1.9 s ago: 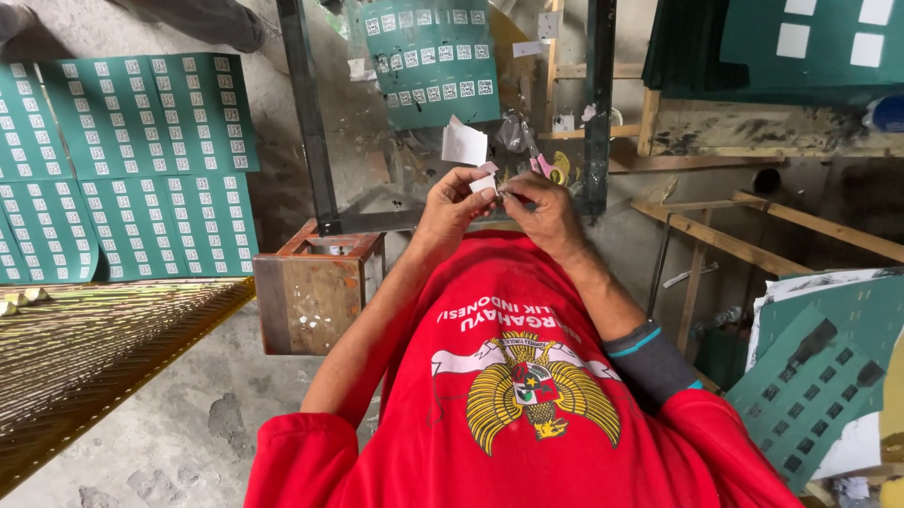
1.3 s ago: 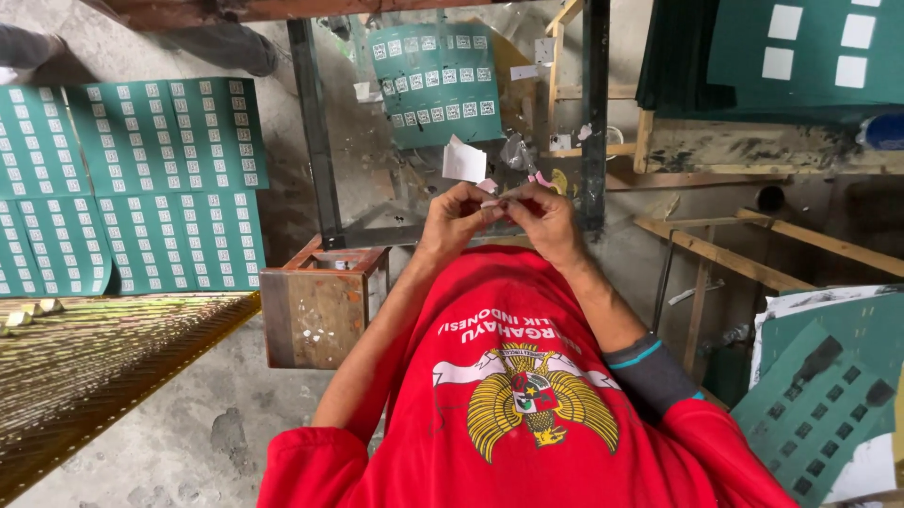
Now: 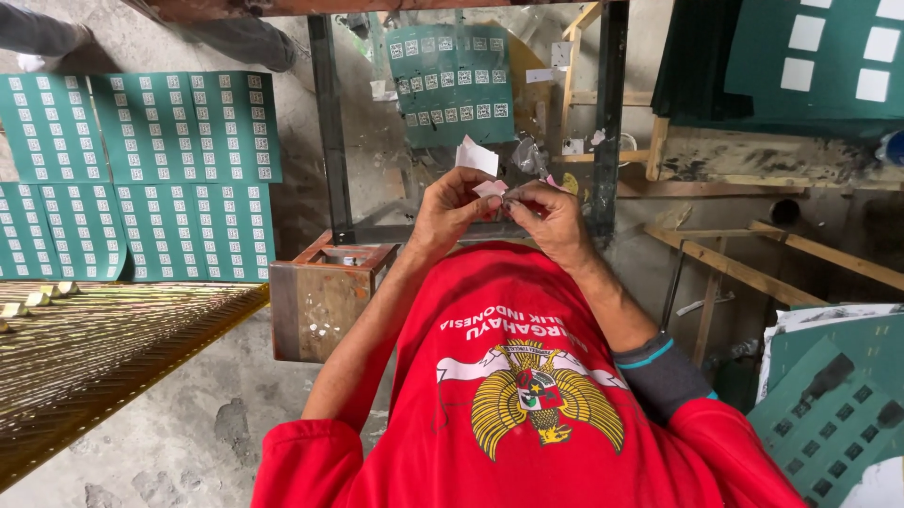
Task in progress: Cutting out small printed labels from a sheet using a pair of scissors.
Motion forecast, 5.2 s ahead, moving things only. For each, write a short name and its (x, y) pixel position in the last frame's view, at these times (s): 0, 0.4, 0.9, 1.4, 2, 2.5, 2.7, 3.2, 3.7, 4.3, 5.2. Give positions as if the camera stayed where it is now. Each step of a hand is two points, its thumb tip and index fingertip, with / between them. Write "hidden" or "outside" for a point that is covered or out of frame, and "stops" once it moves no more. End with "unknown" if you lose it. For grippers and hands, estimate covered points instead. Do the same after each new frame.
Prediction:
small pinkish-white label: (490, 189) (488, 187) (501, 192) (495, 191) (512, 196) (473, 168) (460, 165) (452, 174) (445, 172) (450, 168) (451, 248)
larger white paper piece: (476, 157) (476, 157) (476, 157) (476, 157) (476, 157) (476, 157) (476, 157) (476, 157) (476, 157) (476, 157) (511, 179)
left hand: (493, 200)/(492, 181) (492, 199)/(489, 179) (500, 202)/(493, 195) (471, 227)/(467, 220) (495, 201)/(475, 186) (465, 176)/(463, 167) (447, 170)/(452, 154) (441, 177)/(449, 158) (445, 178)/(444, 159) (444, 180)/(432, 161) (438, 242)/(433, 231)
right hand: (511, 207)/(508, 199) (509, 205)/(505, 197) (508, 202)/(508, 194) (559, 240)/(564, 240) (523, 199)/(524, 200) (499, 185)/(502, 175) (477, 170)/(481, 164) (471, 169)/(473, 164) (465, 171)/(464, 168) (460, 172)/(461, 156) (528, 185)/(532, 175)

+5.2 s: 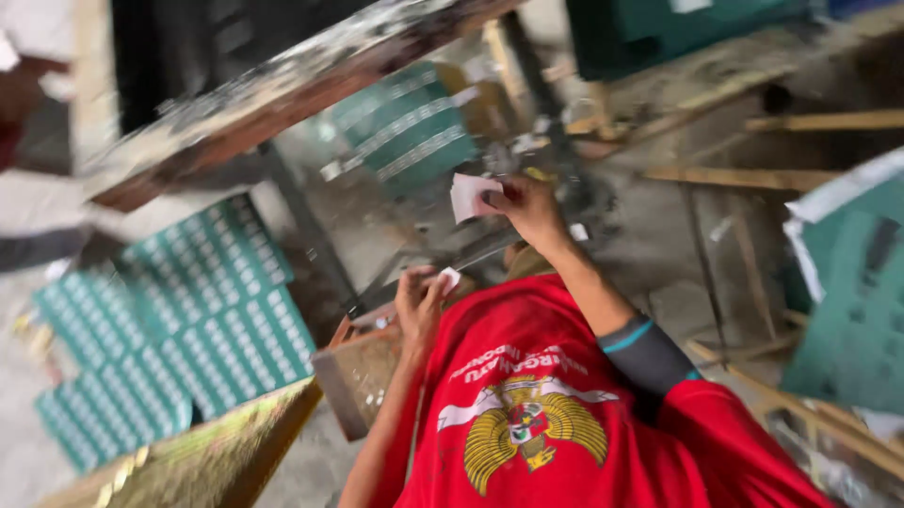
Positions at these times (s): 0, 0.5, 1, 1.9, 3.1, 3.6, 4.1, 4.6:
small pinkish-white label: (448, 279) hidden hidden (427, 249) (456, 290) (442, 281) (436, 289) (380, 318)
larger white paper piece: (473, 196) (867, 73) outside hidden hidden hidden hidden hidden
pink-handled scissors: (512, 183) (512, 183) (512, 183) (508, 181) (502, 214) (479, 214) (466, 231) (421, 254)
left hand: (436, 278)/(428, 270) (502, 288)/(507, 283) unknown
right hand: (490, 195)/(490, 185) (884, 82)/(892, 62) outside (512, 191)/(516, 171) (495, 223)/(487, 204) (475, 229)/(469, 212) (459, 246)/(455, 235) (413, 278)/(410, 255)

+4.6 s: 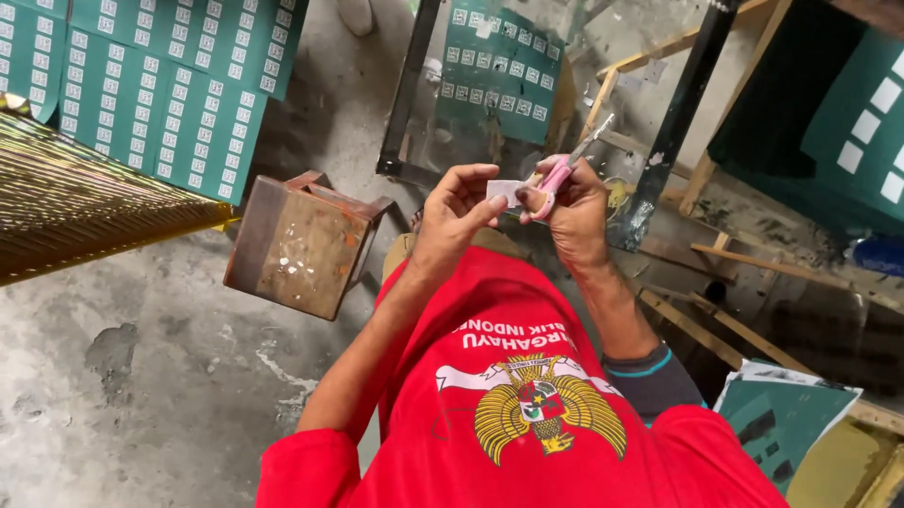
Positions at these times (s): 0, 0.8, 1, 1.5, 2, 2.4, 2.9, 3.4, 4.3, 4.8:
small pinkish-white label: (503, 193) (506, 167) (503, 165) (498, 162) (511, 160) stops
pink-handled scissors: (558, 175) (518, 218) (514, 215) (514, 212) (525, 207) (526, 207) (531, 204) (533, 203) (533, 196) (526, 193)
left hand: (495, 197)/(493, 171) (496, 164)/(492, 152) (493, 164)/(489, 152) (491, 160)/(490, 149) (500, 161)/(498, 149) (505, 160)/(502, 149) (511, 163)/(508, 153) stops
right hand: (524, 190)/(540, 168) (507, 239)/(498, 215) (504, 234)/(495, 215) (503, 233)/(501, 217) (511, 221)/(503, 209) (515, 226)/(513, 209) (519, 221)/(515, 209) (523, 221)/(520, 204) (523, 213)/(521, 200) (516, 214)/(513, 197)

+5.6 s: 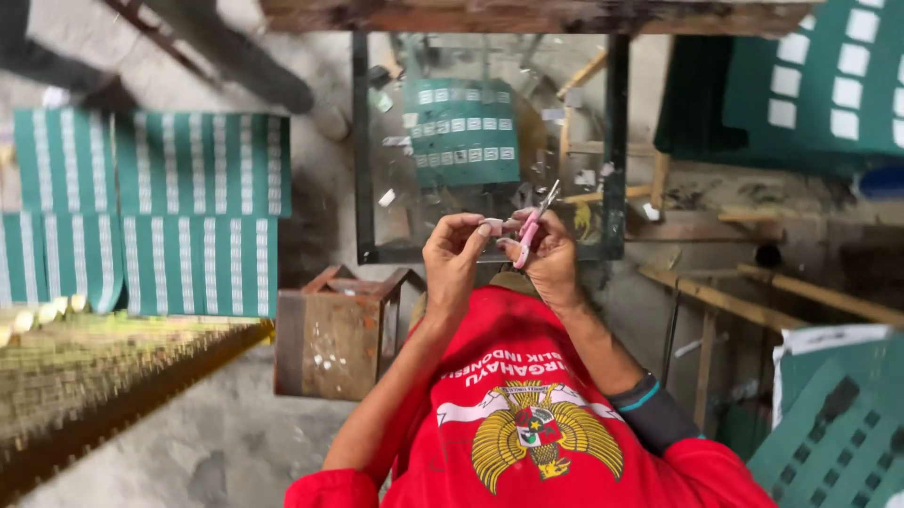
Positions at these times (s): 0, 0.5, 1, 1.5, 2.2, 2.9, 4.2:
small pinkish-white label: (492, 227) (579, 263) (683, 315) (728, 367) (757, 369) (863, 395) (722, 218)
pink-handled scissors: (531, 226) (624, 265) (729, 320) (849, 480) outside hidden hidden
green sheet with blank white squares: (833, 71) (833, 71) (833, 71) (833, 71) (833, 71) (833, 71) outside
left hand: (486, 232)/(481, 223) (568, 257)/(573, 239) (671, 317)/(679, 299) (726, 362)/(724, 356) (755, 363)/(751, 361) (854, 389)/(847, 379) (769, 49)/(714, 34)
right hand: (508, 245)/(521, 217) (594, 275)/(614, 257) (703, 333)/(719, 317) (824, 471)/(839, 478) outside (885, 467)/(891, 450) (743, 230)/(733, 223)

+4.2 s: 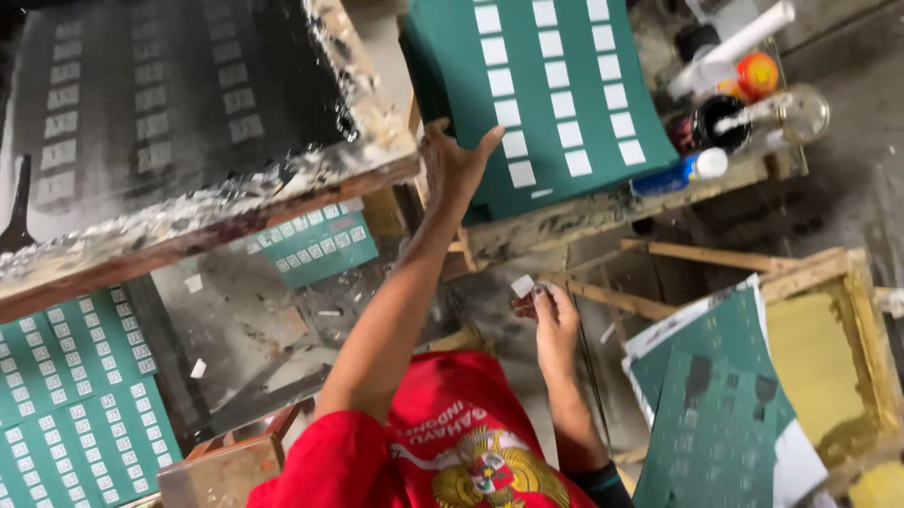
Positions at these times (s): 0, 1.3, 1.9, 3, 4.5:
small pinkish-white label: (523, 285) (422, 346) (458, 352) (469, 354) (108, 423)
green sheet with blank white squares: (544, 87) hidden hidden hidden (123, 255)
left hand: (492, 136)/(449, 129) (246, 243)/(244, 244) (266, 287)/(263, 283) (345, 213)/(343, 196) (60, 460)/(61, 447)
right hand: (541, 292)/(533, 286) (435, 349)/(433, 344) (468, 355)/(466, 346) (481, 353)/(479, 346) (147, 395)/(147, 391)

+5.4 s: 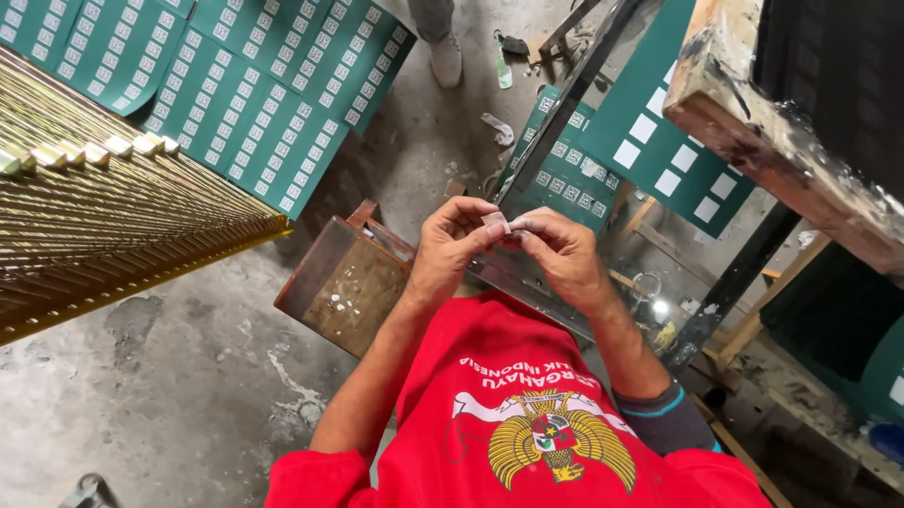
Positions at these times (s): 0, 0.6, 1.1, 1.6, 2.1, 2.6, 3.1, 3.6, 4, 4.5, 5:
small pinkish-white label: (496, 223) (494, 221) (515, 218) (485, 213) (519, 279) (538, 276) (571, 266) (578, 272) (568, 282) (572, 272) (589, 235)
green sheet printed with QR codes: hidden hidden hidden outside outside outside outside (495, 70) (515, 73) (511, 84) (441, 140)
left hand: (494, 227)/(492, 211) (494, 226)/(489, 209) (505, 231)/(505, 224) (471, 217)/(477, 216) (502, 275)/(495, 222) (522, 272)/(517, 223) (476, 213)/(462, 185) (409, 162)/(406, 167) (412, 140)/(411, 146) (408, 149)/(404, 140) (359, 209)/(349, 192)
right hand: (523, 237)/(512, 227) (517, 236)/(512, 225) (526, 231)/(527, 221) (545, 243)/(545, 239) (529, 256)/(519, 265) (547, 264)/(534, 275) (577, 263)/(570, 271) (592, 279)/(583, 272) (580, 289)/(574, 281) (582, 279)/(576, 274) (600, 246)/(594, 239)

